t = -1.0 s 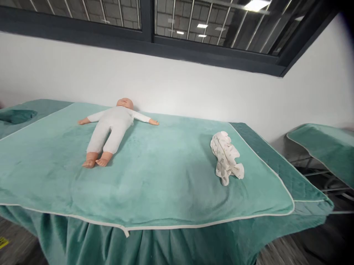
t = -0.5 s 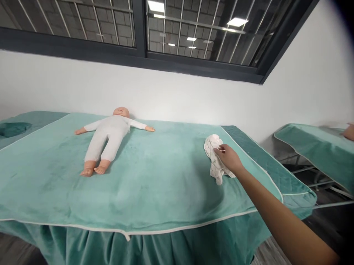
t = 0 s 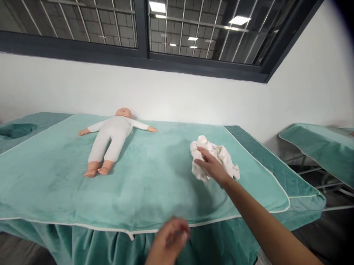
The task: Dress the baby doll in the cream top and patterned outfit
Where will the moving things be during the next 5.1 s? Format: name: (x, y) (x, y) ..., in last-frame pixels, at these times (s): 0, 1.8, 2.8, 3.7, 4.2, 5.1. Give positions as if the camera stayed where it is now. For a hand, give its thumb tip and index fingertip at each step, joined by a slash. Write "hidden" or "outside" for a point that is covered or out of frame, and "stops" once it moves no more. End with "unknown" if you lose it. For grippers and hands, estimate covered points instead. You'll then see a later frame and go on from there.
cream long-sleeved baby top: (204, 156) (182, 176) (166, 168) (166, 159) (167, 164) (175, 173)
crumpled patterned baby outfit: (230, 165) (225, 157) (232, 163) stops
left hand: (187, 239)/(193, 229) (162, 163)/(165, 161) (135, 158)/(140, 139) (132, 143)/(141, 129) (145, 142)/(153, 135) (126, 142)/(124, 138)
right hand: (195, 159)/(194, 152) (226, 162)/(231, 151) (169, 150)/(168, 155) (189, 138)/(180, 133) (196, 139)/(188, 138) (220, 145)/(212, 141)

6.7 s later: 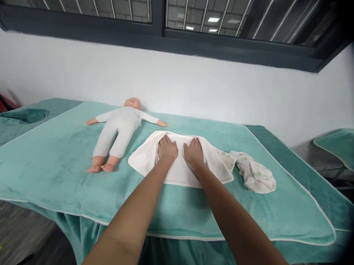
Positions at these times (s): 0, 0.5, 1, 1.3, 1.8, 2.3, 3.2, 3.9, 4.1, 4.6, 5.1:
crumpled patterned baby outfit: (255, 173) (255, 173) (255, 173) (255, 173) (255, 173) (255, 173) (255, 173) (270, 170) (264, 169) stops
left hand: (174, 141)/(165, 135) (173, 140)/(165, 134) (175, 142)/(167, 136) (182, 145)/(178, 139) (180, 144)/(177, 137) (178, 151)/(174, 143) stops
right hand: (187, 143)/(195, 139) (189, 142)/(198, 136) (189, 143)/(191, 138) (184, 144)/(187, 138) (184, 143)/(188, 137) (185, 148)/(190, 141) (205, 187)/(203, 183) (244, 162)/(246, 156) (235, 160)/(236, 160) (237, 145)/(239, 146) (232, 146)/(234, 145)

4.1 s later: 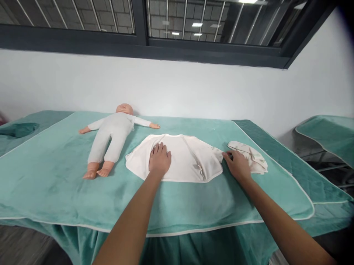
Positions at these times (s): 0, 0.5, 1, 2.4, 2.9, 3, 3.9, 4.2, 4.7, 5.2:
left hand: (169, 152)/(166, 145) (169, 152)/(166, 146) (169, 150)/(167, 144) (169, 151)/(167, 145) (169, 151)/(167, 145) (169, 151)/(167, 145) (168, 153)/(169, 149) (158, 165)/(163, 156) (153, 173)/(156, 169) (135, 158)/(136, 153)
right hand: (224, 153)/(226, 154) (226, 139)/(228, 141) (222, 141)/(224, 140) (204, 148)/(205, 141) unknown

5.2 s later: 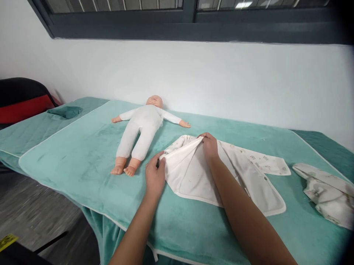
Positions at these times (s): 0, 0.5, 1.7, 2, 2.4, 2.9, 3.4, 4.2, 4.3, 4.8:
left hand: (163, 158)/(163, 152) (160, 160)/(156, 149) (154, 163)/(153, 155) (158, 164)/(159, 157) (169, 161)/(161, 154) (163, 162)/(163, 165) (157, 168)/(155, 161) (181, 175)/(185, 175) (178, 173)/(179, 178) (170, 168)/(170, 179)
right hand: (203, 140)/(199, 139) (195, 137)/(190, 137) (190, 155)/(189, 155) (179, 145)/(177, 145) (171, 151)/(167, 151) (196, 148)/(198, 149) (191, 140)/(187, 135) (185, 137)/(189, 131) (185, 141)/(190, 133) (172, 169)/(177, 152)

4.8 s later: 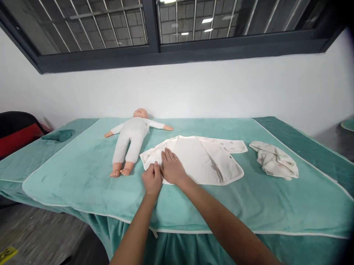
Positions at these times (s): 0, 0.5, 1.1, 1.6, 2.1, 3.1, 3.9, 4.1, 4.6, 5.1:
baby doll in white bodysuit: (133, 132) (133, 132) (133, 132) (133, 132) (133, 136) (196, 154) (198, 158) (200, 158) (204, 159) (201, 160)
cream long-sleeved baby top: (191, 160) (191, 159) (189, 160) (179, 164) (179, 164) (179, 164) (179, 164) (179, 164) (176, 168) (176, 168)
left hand: (157, 164)/(158, 172) (153, 162)/(155, 171) (156, 162)/(157, 172) (126, 149)/(121, 142) (123, 132)/(128, 134) (191, 154)/(187, 147) (181, 155)/(181, 152) (180, 154)/(180, 149) (156, 147)/(157, 149) (171, 148)/(171, 149)
right hand: (159, 165)/(163, 152) (172, 169)/(170, 157) (194, 172)/(200, 160) (138, 128)/(144, 122) (134, 118)/(141, 120) (192, 127)/(196, 124) (165, 149)/(167, 146) (168, 142)/(170, 139) (173, 144)/(175, 142) (171, 143)/(171, 143)

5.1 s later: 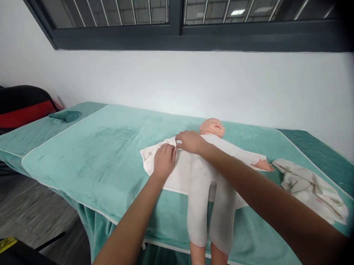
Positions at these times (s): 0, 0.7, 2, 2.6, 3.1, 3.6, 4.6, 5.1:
baby doll in white bodysuit: (210, 169) (211, 164) (201, 163) (198, 163) (200, 164) (195, 166) (187, 162) (197, 162)
cream long-sleeved baby top: (178, 173) (179, 169) (193, 160) (191, 162) (191, 169) (229, 180) (228, 169) (226, 167)
left hand: (175, 149)/(175, 150) (170, 146)/(169, 144) (192, 157)/(187, 151) (184, 185)/(187, 191) (211, 138)/(211, 140) (224, 145)/(225, 144) (211, 148)/(215, 144) (217, 134)/(220, 136)
right hand: (177, 143)/(177, 143) (234, 152)/(230, 161) (214, 152)/(210, 148) (214, 152)/(210, 148) (214, 152)/(210, 148) (220, 159)/(215, 141) (261, 142)/(252, 147) (243, 176)/(226, 152)

